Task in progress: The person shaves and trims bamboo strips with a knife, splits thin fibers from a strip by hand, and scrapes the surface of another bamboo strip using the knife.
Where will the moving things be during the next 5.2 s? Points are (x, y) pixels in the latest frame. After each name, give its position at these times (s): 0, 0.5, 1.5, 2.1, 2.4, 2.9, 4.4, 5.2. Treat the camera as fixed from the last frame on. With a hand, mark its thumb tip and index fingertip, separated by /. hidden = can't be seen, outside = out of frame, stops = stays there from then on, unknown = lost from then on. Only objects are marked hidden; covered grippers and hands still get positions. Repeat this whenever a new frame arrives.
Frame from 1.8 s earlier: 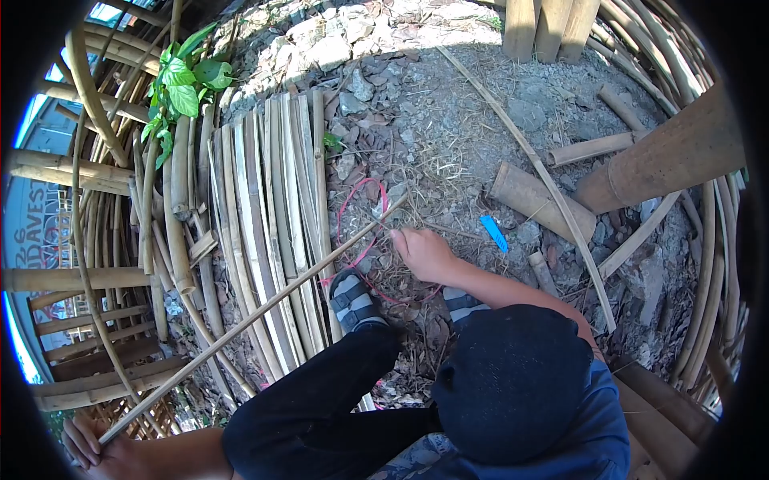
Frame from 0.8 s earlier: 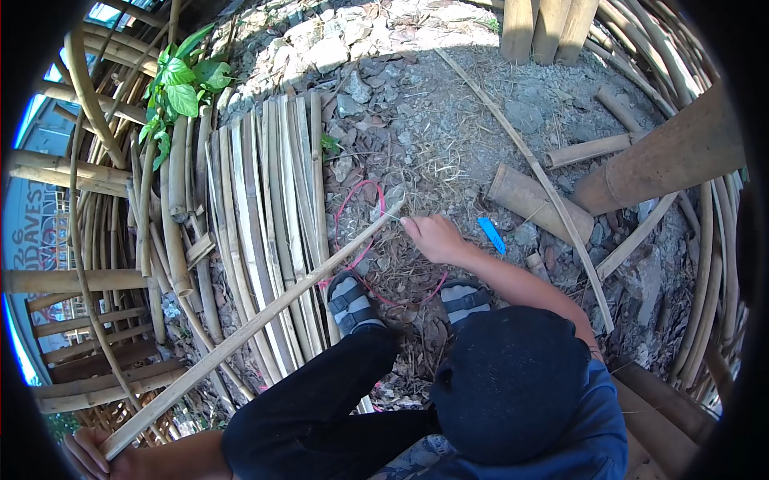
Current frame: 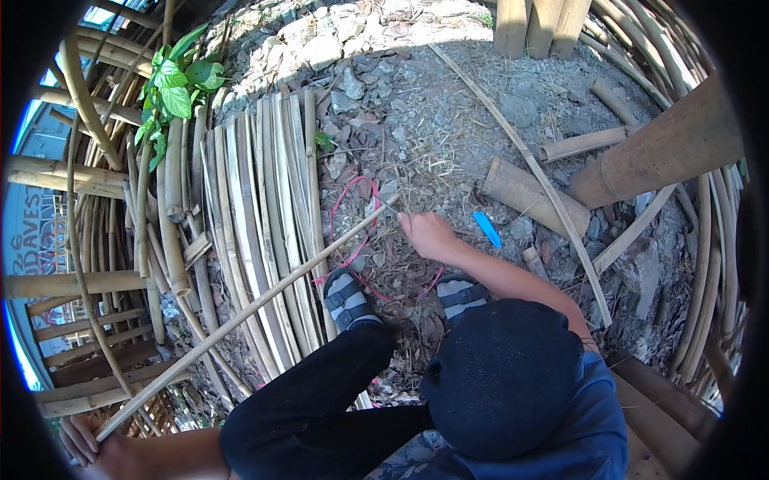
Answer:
long flat bamboo strip: (250, 311) (249, 312) (247, 307) (248, 308) (248, 307) (244, 308) (250, 318) (312, 294)
green-handled knife: (392, 209) (392, 216) (400, 212) (396, 215) (397, 213) (403, 208) (410, 215) (499, 208)
right hand: (400, 222)/(413, 236) (402, 219)/(415, 235) (405, 218)/(418, 234) (403, 221)/(417, 236) (403, 218)/(416, 236) (409, 216)/(423, 235) (416, 218)/(431, 233) (507, 219)/(511, 231)

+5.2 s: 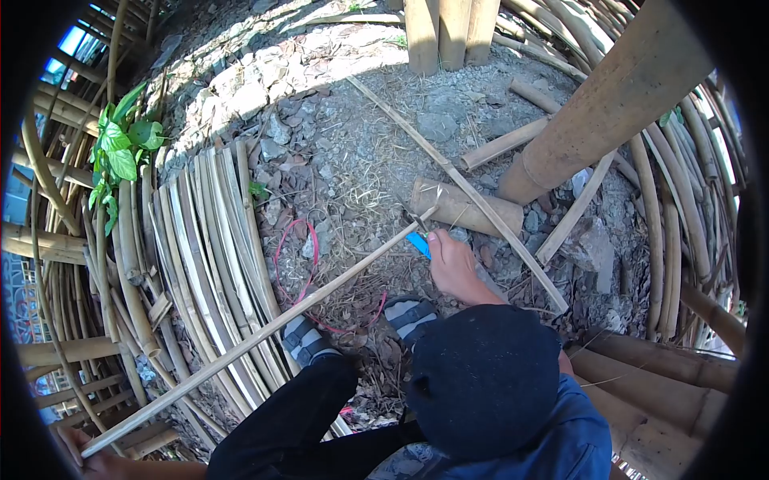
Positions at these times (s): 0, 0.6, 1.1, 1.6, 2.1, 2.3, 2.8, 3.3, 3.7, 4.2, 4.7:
long flat bamboo strip: (258, 337) (259, 328) (208, 340) hidden (119, 309) (144, 276) (172, 306) (107, 183) (85, 184) (92, 189) (87, 180)
green-handled knife: (422, 227) (426, 229) (462, 212) (232, 226) (252, 198) (289, 151) (315, 81) (133, 259) (115, 271) (129, 247) (125, 226)
right hand: (430, 236)/(438, 246) (437, 238)/(447, 248) (452, 209)/(463, 223) (236, 307)/(227, 220) (272, 237)/(266, 194) (314, 192)/(321, 149) (344, 152)/(342, 98) (149, 284)/(196, 263) (127, 285)/(164, 258) (142, 268)/(183, 236) (133, 244)/(174, 202)

